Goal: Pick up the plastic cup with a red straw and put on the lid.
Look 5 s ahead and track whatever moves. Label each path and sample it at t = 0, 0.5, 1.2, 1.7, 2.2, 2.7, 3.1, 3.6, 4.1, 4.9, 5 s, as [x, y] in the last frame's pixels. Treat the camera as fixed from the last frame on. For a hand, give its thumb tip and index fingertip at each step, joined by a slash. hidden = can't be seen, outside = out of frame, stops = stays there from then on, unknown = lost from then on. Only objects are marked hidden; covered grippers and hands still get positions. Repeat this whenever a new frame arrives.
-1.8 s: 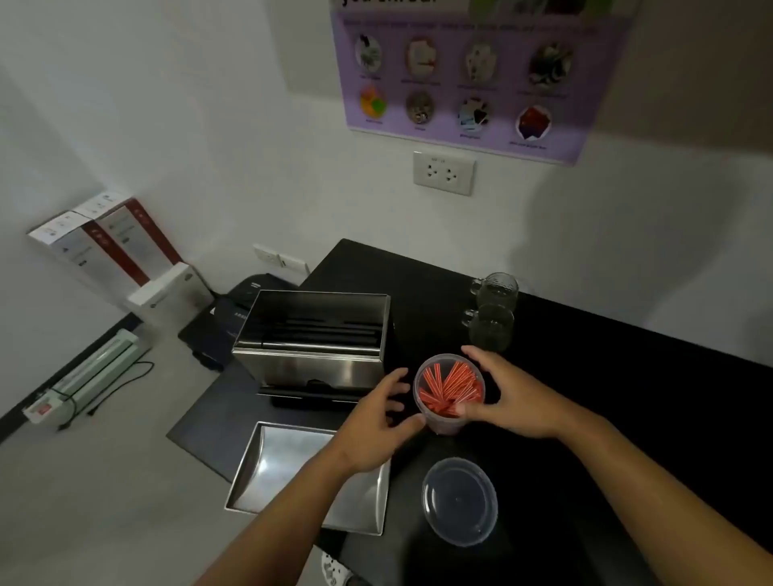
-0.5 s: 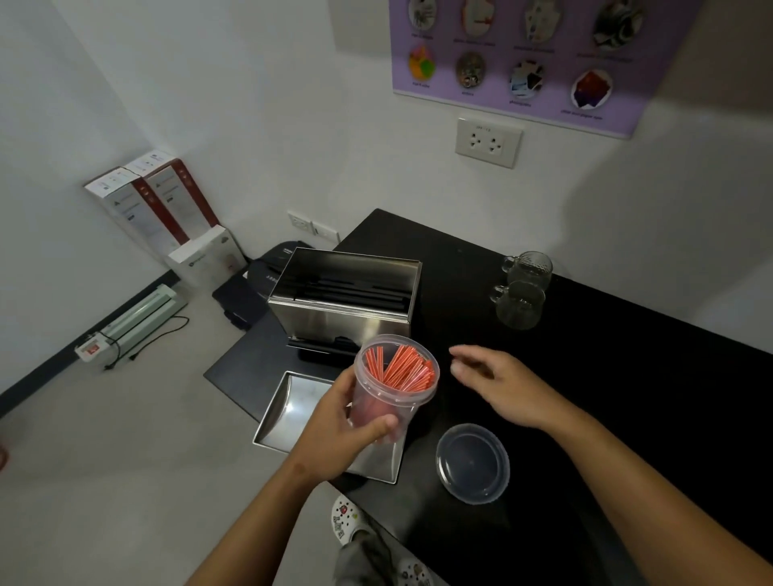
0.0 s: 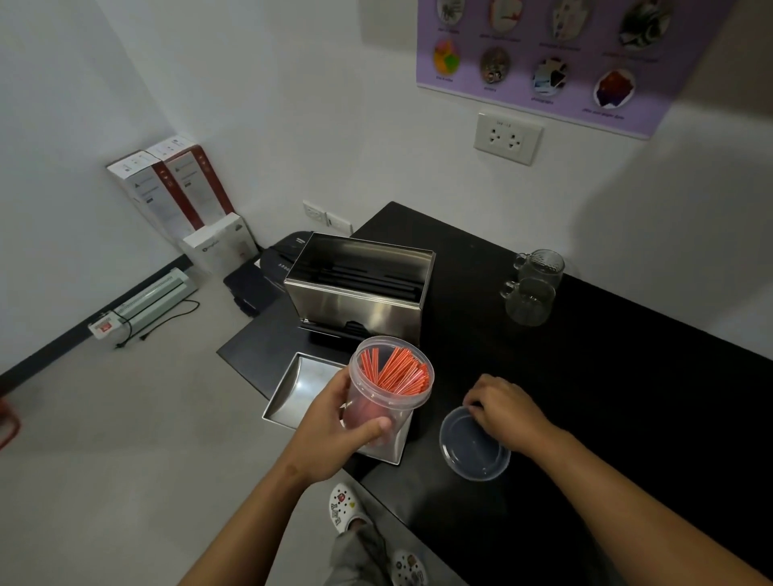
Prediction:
clear plastic cup of red straws: [385, 387] [393, 376] [386, 359] [390, 355] [395, 344] [388, 354] [387, 358] [374, 353] [377, 370] [382, 358] [387, 354]
round clear plastic lid: [473, 443] [459, 338] [415, 326] [407, 339] [419, 325] [409, 340] [412, 352] [407, 339] [395, 359] [399, 345] [401, 340]
left hand: [393, 417]/[374, 361] [399, 404]/[380, 347] [398, 386]/[379, 320] [401, 387]/[387, 318] [381, 352]/[360, 312] [356, 318]/[387, 335] [360, 315]/[382, 333] [348, 334]/[355, 331] [344, 320]/[380, 337] [334, 329]/[375, 336] [340, 328]/[368, 335]
right hand: [466, 404]/[462, 406] [468, 332]/[462, 310] [418, 356]/[410, 331] [391, 369]/[410, 341] [399, 354]/[418, 301] [381, 385]/[395, 294] [390, 383]/[399, 297] [386, 350]/[399, 287] [373, 393]/[368, 308] [416, 306]/[392, 328] [423, 302]/[397, 328]

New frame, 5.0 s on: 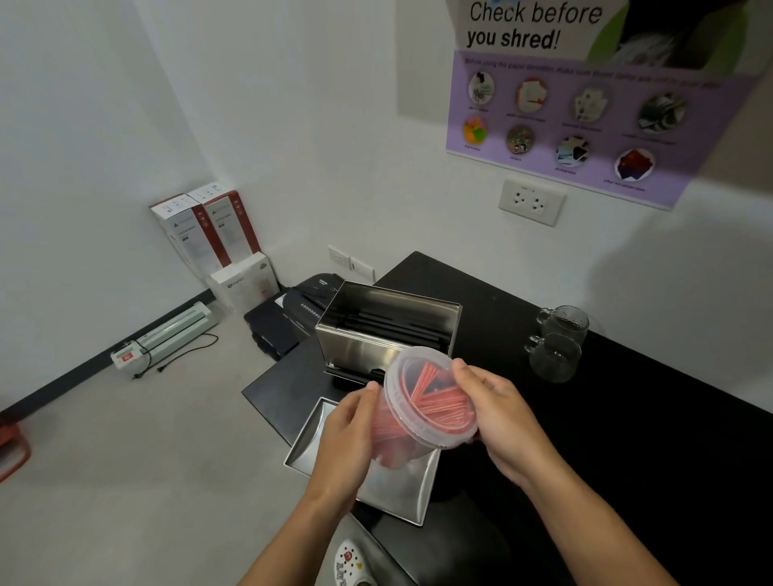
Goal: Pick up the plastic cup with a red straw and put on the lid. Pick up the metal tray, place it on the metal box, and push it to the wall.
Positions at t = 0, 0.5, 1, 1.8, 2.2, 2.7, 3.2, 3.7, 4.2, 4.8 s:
clear plastic cup of red straws: [419, 408] [411, 401] [401, 403] [409, 405] [439, 410] [506, 438] stops
round clear plastic lid: [434, 395] [413, 393] [402, 393] [411, 400] [442, 406] [509, 426] [517, 433] stops
curved metal tray (box cover): [376, 471] [376, 471] [376, 471] [376, 471] [376, 471] [376, 471] [376, 471] [376, 471] [354, 464] [338, 458]
left hand: [373, 380]/[399, 387] [373, 378]/[402, 364] [360, 373]/[393, 392] [365, 374]/[400, 389] [402, 377]/[429, 400] [479, 422]/[484, 409] [464, 425]/[458, 411] [334, 406]/[329, 391] [319, 439]/[314, 427] [283, 421]/[308, 408]
right hand: [454, 358]/[429, 382] [471, 327]/[414, 364] [428, 354]/[422, 381] [434, 359]/[433, 386] [458, 376]/[462, 390] [527, 402]/[522, 415] [535, 402]/[541, 397] [435, 411]/[437, 392] [415, 463]/[443, 433] [423, 425]/[446, 394]

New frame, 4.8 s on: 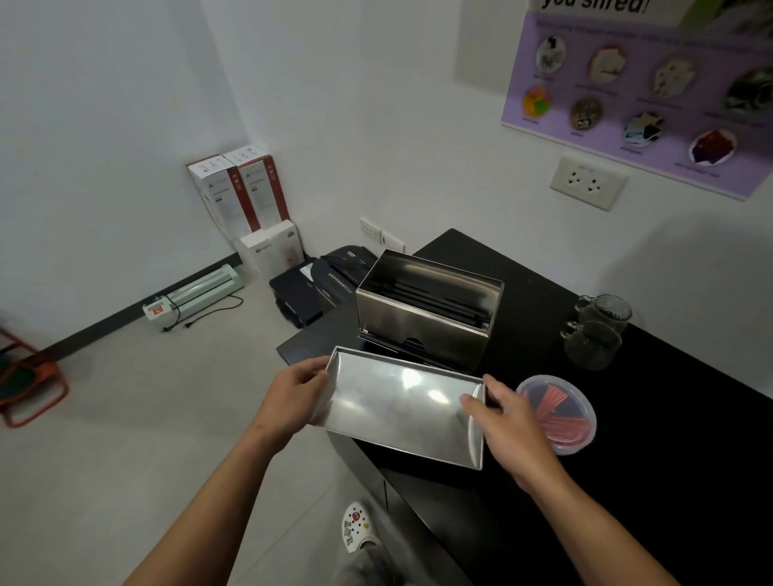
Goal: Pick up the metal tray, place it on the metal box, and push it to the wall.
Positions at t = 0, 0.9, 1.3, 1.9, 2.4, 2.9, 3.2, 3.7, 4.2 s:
curved metal tray (box cover): [400, 406] [442, 222] [443, 188] [434, 239] [436, 256] [433, 262] [435, 264] [435, 267] [439, 270]
left hand: [324, 376]/[349, 365] [325, 200]/[362, 225] [383, 221]/[388, 209] [386, 253]/[381, 273] [387, 262]/[385, 273] [383, 267]/[378, 277] [386, 271]/[374, 260] [447, 326]/[455, 288] [438, 332]/[451, 292]
right hand: [461, 393]/[483, 368] [493, 289]/[493, 281] [508, 205]/[524, 204] [487, 254]/[483, 254] [485, 272]/[495, 269] [483, 282]/[497, 277] [480, 283]/[494, 279] [480, 290]/[501, 279] [477, 344]/[477, 288]

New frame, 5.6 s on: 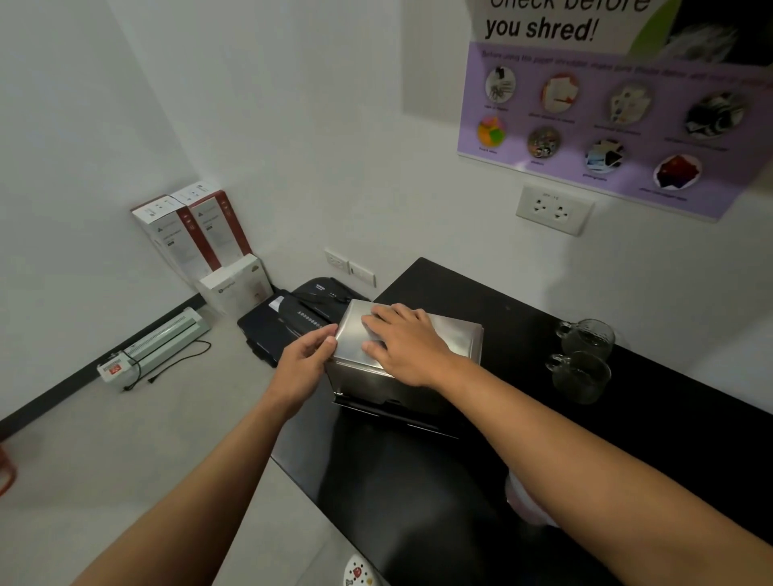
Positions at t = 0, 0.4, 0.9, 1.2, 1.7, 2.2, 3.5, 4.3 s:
curved metal tray (box cover): [407, 341] [406, 340] [409, 345] [410, 344] [410, 345] [408, 341] [455, 254] [453, 252]
stainless steel dispenser box: [400, 387] [400, 387] [400, 387] [400, 387] [403, 390] [403, 390] [444, 291] [443, 288]
left hand: [332, 341]/[339, 327] [333, 340]/[341, 327] [398, 332]/[396, 310] [395, 331]/[395, 309] [372, 344]/[362, 314] [376, 344]/[358, 309] [414, 246]/[415, 244] [406, 258]/[398, 244]
right hand: [364, 340]/[364, 321] [372, 342]/[372, 314] [422, 335]/[434, 315] [428, 336]/[435, 321] [444, 346]/[486, 322] [437, 354]/[472, 339] [472, 261]/[504, 268] [504, 276]/[523, 263]

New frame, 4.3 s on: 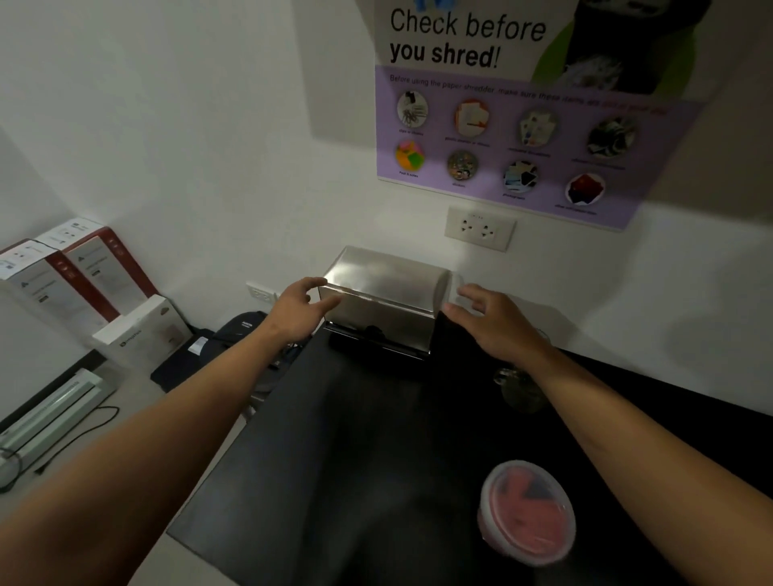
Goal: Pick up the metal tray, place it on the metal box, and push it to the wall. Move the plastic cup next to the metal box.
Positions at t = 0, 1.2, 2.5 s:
clear plastic cup of red straws: [523, 515] [511, 508] [474, 347]
round clear plastic lid: [529, 511] [521, 504] [477, 333]
left hand: [338, 295]/[327, 279] [524, 547]/[502, 481] [464, 351]/[464, 328]
right hand: [444, 305]/[458, 286] [539, 553]/[534, 477] [485, 356]/[485, 332]

